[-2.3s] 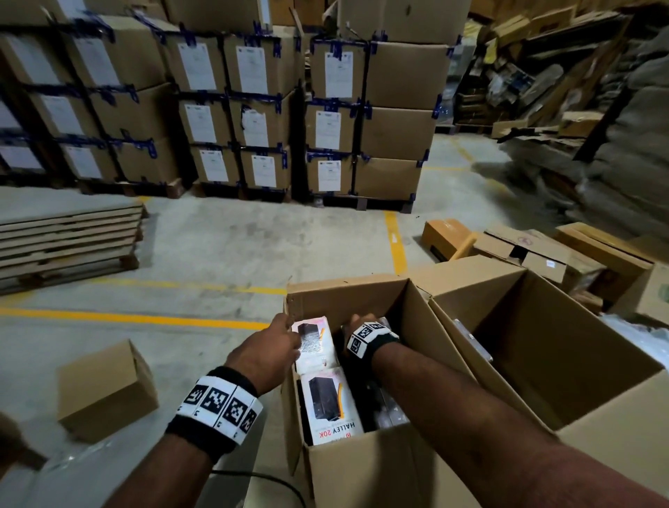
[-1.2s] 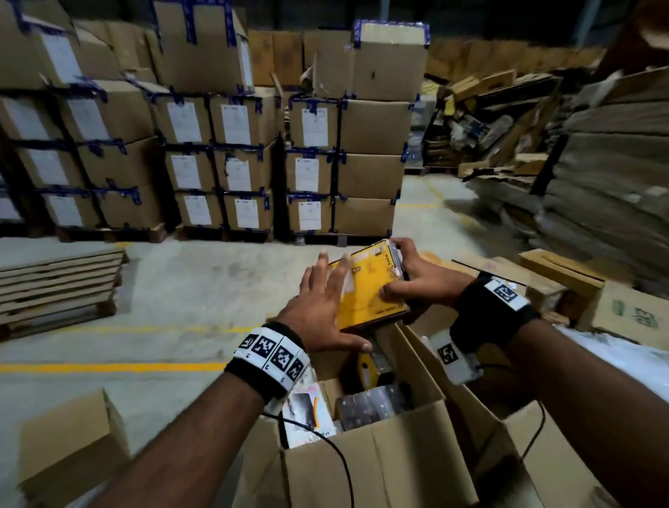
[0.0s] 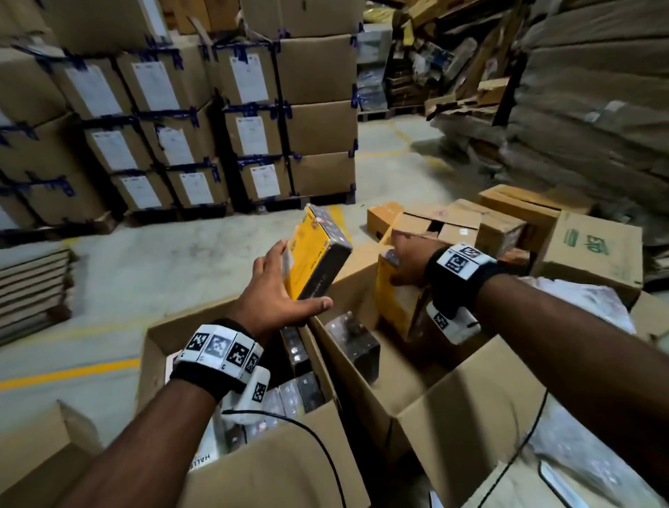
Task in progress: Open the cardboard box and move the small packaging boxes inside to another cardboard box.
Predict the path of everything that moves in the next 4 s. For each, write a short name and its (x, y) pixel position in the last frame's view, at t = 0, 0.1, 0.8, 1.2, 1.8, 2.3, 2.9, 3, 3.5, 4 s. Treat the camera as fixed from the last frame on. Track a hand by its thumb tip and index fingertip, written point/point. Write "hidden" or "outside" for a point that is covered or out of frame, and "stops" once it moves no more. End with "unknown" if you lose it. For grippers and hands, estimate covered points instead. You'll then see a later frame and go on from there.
yellow and grey product box: (399, 296) (400, 310) (371, 330) (374, 333) (363, 322) stops
yellow and grey product box: (316, 255) (307, 255) (295, 278) (300, 275) (348, 281) (378, 362) (386, 389) (383, 396) hidden hidden
left hand: (327, 302)/(281, 237) (324, 303)/(274, 242) (310, 323)/(269, 263) (320, 320)/(273, 261) (354, 331)/(316, 255) (337, 349)/(330, 326) (330, 336)/(333, 321) (330, 336)/(333, 322) (328, 337)/(333, 322) (296, 331)/(308, 299)
right hand: (390, 276)/(397, 254) (392, 290)/(395, 278) (360, 328)/(379, 327) (367, 319)/(385, 311) (355, 258)/(356, 243) (357, 330)/(358, 315) (364, 378)/(372, 370) (364, 385)/(367, 377) (370, 383)/(368, 386) (340, 311)/(352, 308)

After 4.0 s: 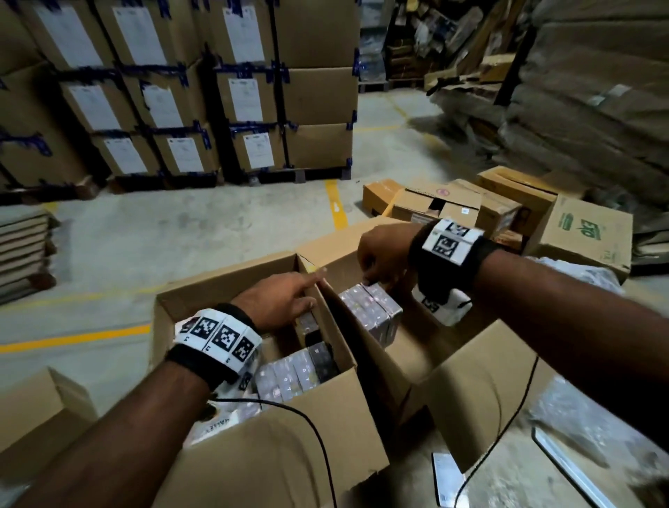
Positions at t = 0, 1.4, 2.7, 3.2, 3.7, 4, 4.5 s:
yellow and grey product box: (307, 328) hidden (424, 286) (408, 334) (407, 355) (410, 361) (405, 360)
left hand: (315, 300)/(326, 268) (154, 350)/(170, 349) (346, 330)/(354, 296) (360, 348)/(358, 323) (367, 343)/(360, 324) (366, 338)/(358, 322) (367, 329)/(356, 319)
right hand: (361, 281)/(372, 279) (277, 311)/(284, 299) (436, 273)/(454, 254) (401, 310)/(424, 305) (390, 346)/(406, 338) (396, 344)/(391, 342) (390, 348)/(402, 346)

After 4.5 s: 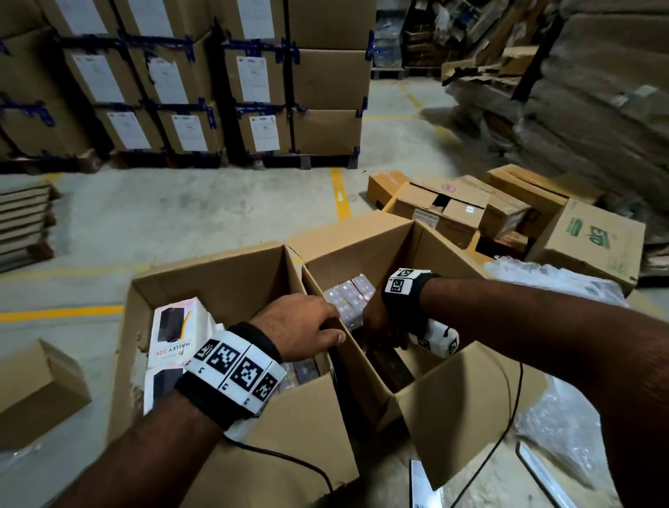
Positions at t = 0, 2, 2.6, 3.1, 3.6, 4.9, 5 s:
yellow and grey product box: hidden (259, 370) (259, 370) (246, 357) (203, 272) (139, 285) (137, 286)
left hand: (348, 333)/(339, 320) (119, 358)/(128, 335) (119, 342)/(125, 341) (138, 336)/(132, 327) (204, 311)/(154, 216) (142, 309)/(76, 228) (140, 313)/(75, 229)
right hand: (375, 351)/(388, 349) (228, 341)/(227, 337) (250, 341)/(233, 338) (214, 326)/(223, 319) (172, 214)/(186, 209) (248, 361)/(262, 335) (247, 358)/(251, 314)

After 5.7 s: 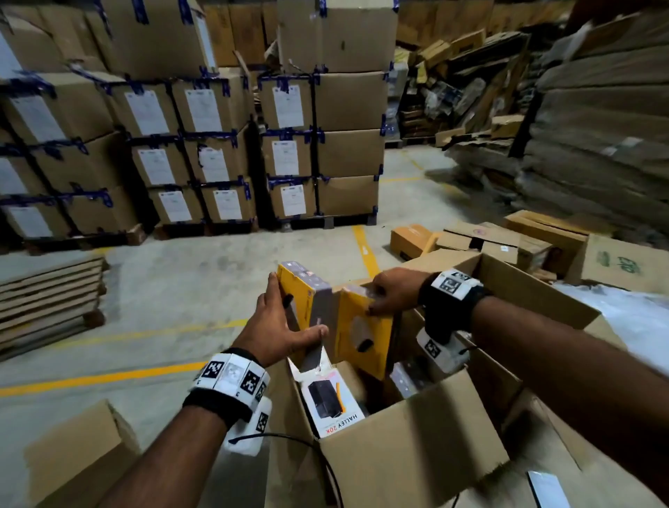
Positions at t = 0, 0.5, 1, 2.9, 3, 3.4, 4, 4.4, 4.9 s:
yellow and grey product box: (305, 306) (402, 263) (439, 274) (443, 270) (443, 269) (446, 269) (467, 270) (502, 282) (514, 320)
yellow and grey product box: (366, 332) (523, 255) (514, 326) hidden (515, 357) (507, 368) (515, 358) stops
left hand: (329, 326)/(273, 267) (431, 278)/(377, 226) (472, 286)/(416, 242) (470, 283)/(413, 237) (471, 283)/(413, 236) (472, 283)/(411, 236) (488, 287)/(430, 236) (525, 306)/(465, 242) (470, 342)/(464, 327)
right hand: (364, 310)/(381, 304) (533, 227)/(555, 237) (496, 311)/(467, 276) unknown

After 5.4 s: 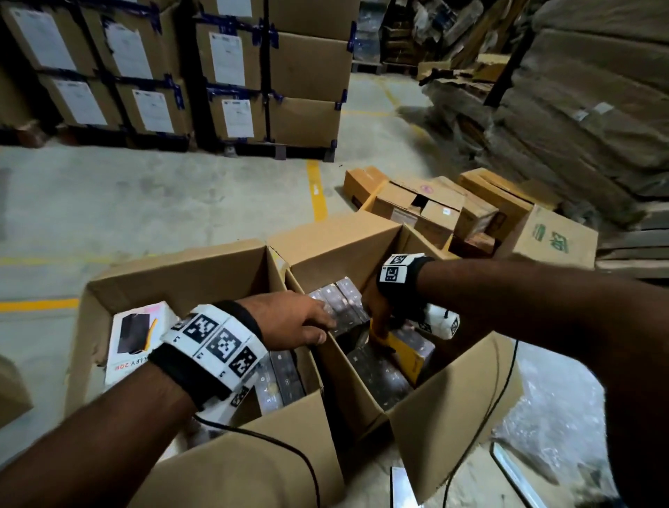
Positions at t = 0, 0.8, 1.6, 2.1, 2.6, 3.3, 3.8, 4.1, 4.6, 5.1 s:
yellow and grey product box: (402, 349) (405, 363) (404, 358) stops
yellow and grey product box: (268, 384) (268, 384) (268, 384) (268, 384) (254, 391) (226, 378) (225, 285) (336, 304) (438, 232) (394, 252)
yellow and grey product box: (287, 377) (287, 377) (287, 377) (287, 377) (273, 388) (251, 378) (256, 287) (369, 313) (447, 313) (462, 257)
left hand: (328, 333)/(340, 319) (316, 335)/(337, 319) (182, 335)/(204, 320) (65, 365)/(94, 364) (76, 356)/(103, 357) (74, 363)/(95, 363) (198, 373)/(179, 209) (314, 384)/(298, 218) (469, 265)/(396, 161) (440, 243)/(358, 200)
right hand: (374, 341)/(397, 326) (393, 343)/(390, 341) (245, 325)/(258, 313) (220, 356)/(253, 343) (211, 387)/(244, 350) (196, 373)/(233, 343) (180, 241)/(224, 212) (310, 239)/(311, 238) (492, 303)/(457, 214) (460, 217)/(452, 200)

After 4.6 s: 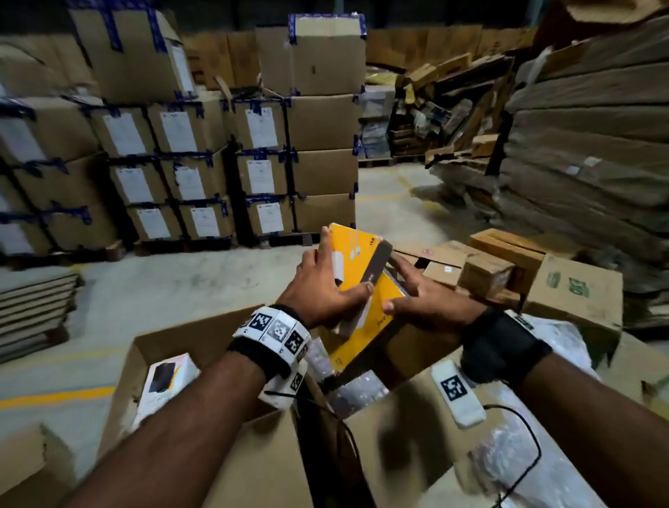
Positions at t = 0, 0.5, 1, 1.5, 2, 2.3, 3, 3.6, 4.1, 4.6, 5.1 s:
yellow and grey product box: (358, 267) (340, 288) (314, 320) (313, 319) (315, 318) (321, 326) (372, 309) (363, 341) (364, 337) (369, 341) (369, 341)
yellow and grey product box: (366, 323) (402, 290) (359, 308) (354, 330) stops
left hand: (372, 284)/(324, 225) (360, 275)/(315, 256) (326, 297)/(307, 309) (320, 290)/(302, 299) (326, 294)/(301, 297) (340, 303)/(308, 296) (297, 337)/(293, 336) (298, 339)/(292, 344) (300, 339)/(295, 343) (290, 353)/(295, 350) (263, 350)/(272, 339)
right hand: (377, 303)/(374, 254) (390, 259)/(391, 249) (362, 308)/(358, 283) (352, 318)/(356, 310) (354, 308)/(359, 309) (311, 281)/(328, 301) (379, 296)/(364, 284) (355, 313)/(355, 314) (368, 321)/(367, 315) (370, 304)/(358, 306) (338, 324)/(331, 324)

